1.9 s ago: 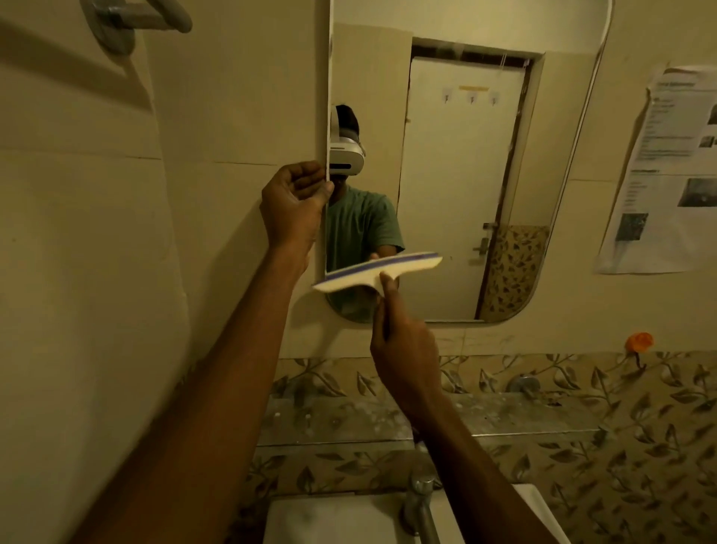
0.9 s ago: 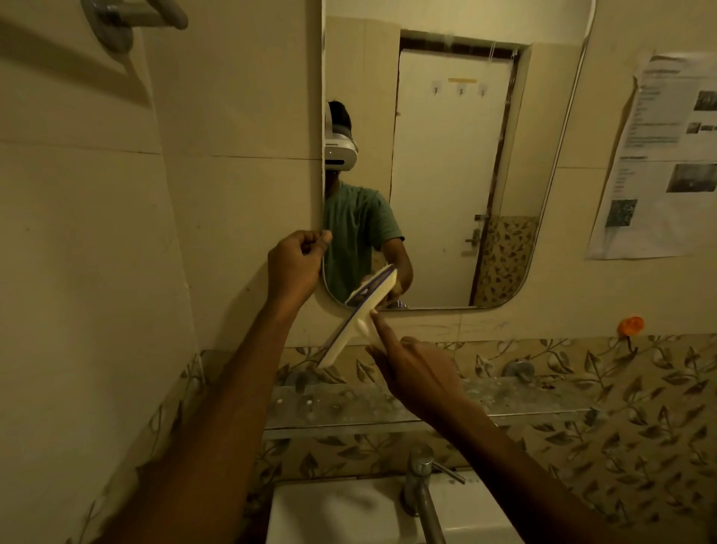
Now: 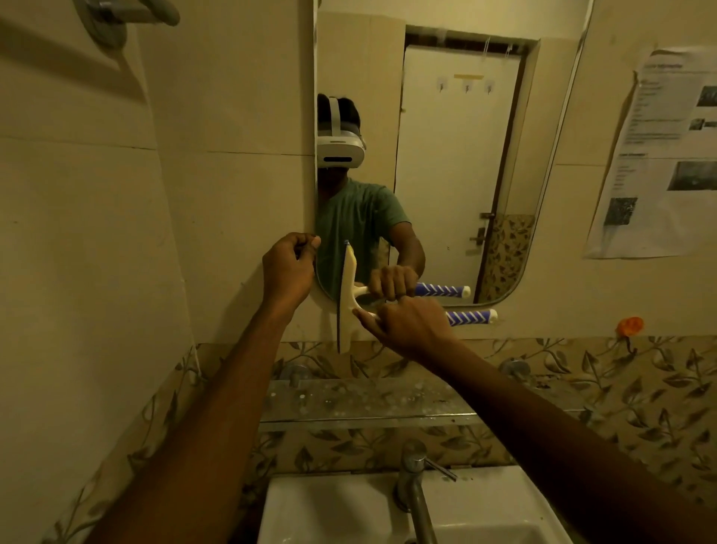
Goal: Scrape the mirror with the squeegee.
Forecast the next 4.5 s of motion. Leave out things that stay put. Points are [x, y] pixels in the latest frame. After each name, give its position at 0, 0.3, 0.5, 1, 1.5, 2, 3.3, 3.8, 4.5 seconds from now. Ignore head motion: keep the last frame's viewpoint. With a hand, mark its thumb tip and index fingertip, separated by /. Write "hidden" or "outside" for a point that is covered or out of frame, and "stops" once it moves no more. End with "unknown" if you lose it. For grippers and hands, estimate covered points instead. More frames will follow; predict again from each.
white squeegee with blue striped handle: [375, 317] [429, 321] [435, 320] [481, 316] [473, 312] [446, 304] [440, 267] [490, 267] [451, 232]
left hand: [316, 238]/[317, 239] [315, 237]/[315, 239] [316, 238]/[317, 240] [314, 241]/[318, 241] [310, 239]/[309, 240] [307, 234]/[316, 237] [305, 211]/[319, 218] [302, 193]/[318, 206] [295, 170]/[320, 184]
right hand: [358, 311]/[393, 331] [413, 315]/[448, 341] [417, 314]/[454, 340] [460, 308]/[496, 333] [456, 308]/[483, 322] [430, 296]/[460, 321] [421, 260]/[431, 250] [477, 257]/[504, 285] [434, 224]/[441, 220]

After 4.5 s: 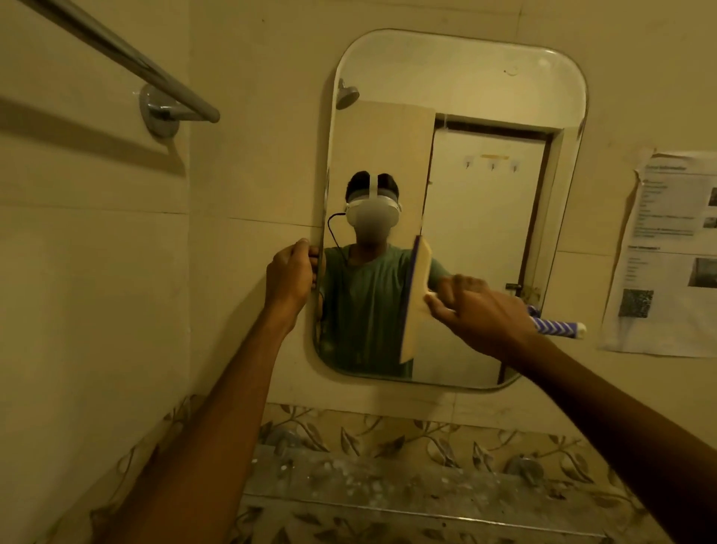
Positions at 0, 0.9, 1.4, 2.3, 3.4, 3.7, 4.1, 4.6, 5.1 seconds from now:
white squeegee with blue striped handle: [448, 310] [375, 254] [482, 270] [508, 227] [465, 165] [400, 117] [529, 125] [529, 120] [548, 106]
left hand: [302, 239]/[325, 253] [309, 162]/[334, 193] [315, 171]/[333, 194] [322, 142]/[339, 159] [327, 95]/[339, 106] [322, 71]/[347, 81] [329, 77]/[341, 88] [333, 81]/[349, 91] [331, 99]/[346, 112]
right hand: [430, 301]/[440, 296] [348, 243]/[388, 261] [467, 264]/[486, 277] [483, 219]/[512, 241] [445, 151]/[477, 186] [368, 102]/[412, 129] [509, 106]/[534, 148] [519, 104]/[524, 126] [551, 60]/[523, 111]

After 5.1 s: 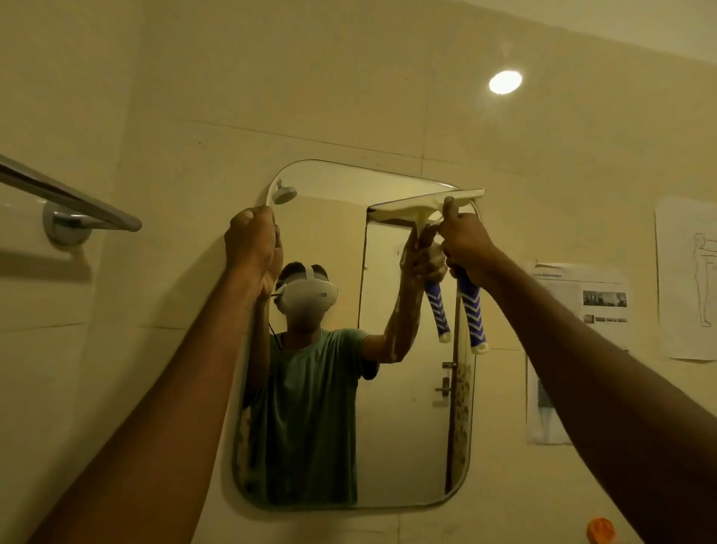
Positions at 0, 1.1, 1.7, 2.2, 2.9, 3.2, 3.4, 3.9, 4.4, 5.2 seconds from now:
white squeegee with blue striped handle: [451, 229] [457, 275] [459, 296] [449, 317] [438, 373] [447, 349] [440, 356] [441, 424] [435, 509] [350, 499]
left hand: [263, 213]/[277, 225] [276, 234]/[280, 235] [272, 230]/[274, 238] [250, 253]/[257, 241] [247, 289]/[254, 281] [257, 304]/[254, 298] [262, 320]/[253, 316] [254, 351]/[248, 349] [250, 372]/[248, 377] [244, 386]/[245, 400]
right hand: [449, 195]/[433, 231] [455, 243]/[440, 267] [455, 272]/[443, 299] [454, 296]/[433, 324] [440, 353]/[420, 377] [448, 319]/[430, 356] [442, 332]/[423, 361] [443, 394]/[424, 427] [437, 482]/[421, 523] [334, 485]/[353, 508]

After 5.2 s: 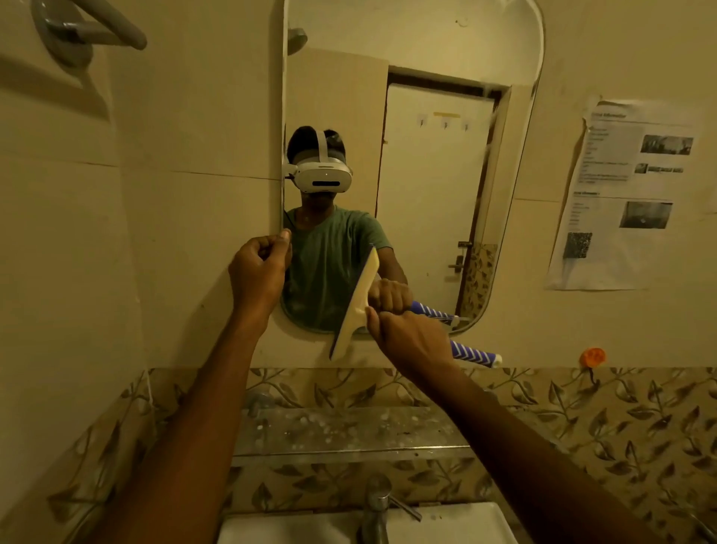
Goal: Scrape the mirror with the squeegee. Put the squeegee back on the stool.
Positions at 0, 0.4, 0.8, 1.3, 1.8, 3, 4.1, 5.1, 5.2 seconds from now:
white squeegee with blue striped handle: [383, 324] [433, 348] [344, 337] [411, 353] [469, 353] [456, 350] [517, 353] outside outside
left hand: [283, 229]/[286, 242] [279, 240]/[286, 250] [274, 257]/[285, 266] [278, 259]/[283, 262] [278, 270]/[280, 274] [312, 321]/[321, 320] [377, 332]/[383, 341] outside outside
right hand: [369, 312]/[385, 332] [416, 338]/[428, 356] [323, 327]/[352, 351] [397, 352]/[404, 349] [455, 346]/[473, 363] [451, 348]/[458, 342] [513, 337]/[515, 371] outside outside

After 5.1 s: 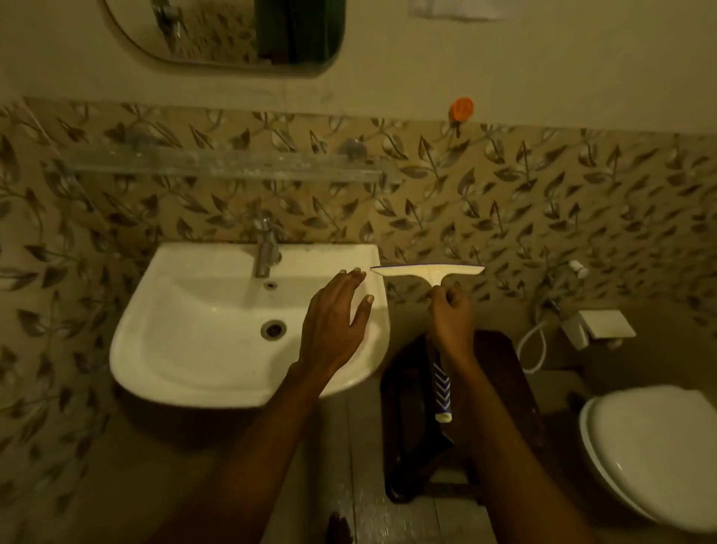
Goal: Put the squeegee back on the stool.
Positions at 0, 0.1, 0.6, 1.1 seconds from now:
white squeegee with blue striped handle: [437, 296] [453, 322] [539, 369] [523, 366]
left hand: [367, 299]/[361, 274] [384, 328]/[375, 301] [493, 380]/[468, 347] [501, 367]/[480, 349]
right hand: [437, 288]/[427, 302] [456, 312]/[445, 325] [541, 363]/[532, 375] [524, 360]/[519, 368]

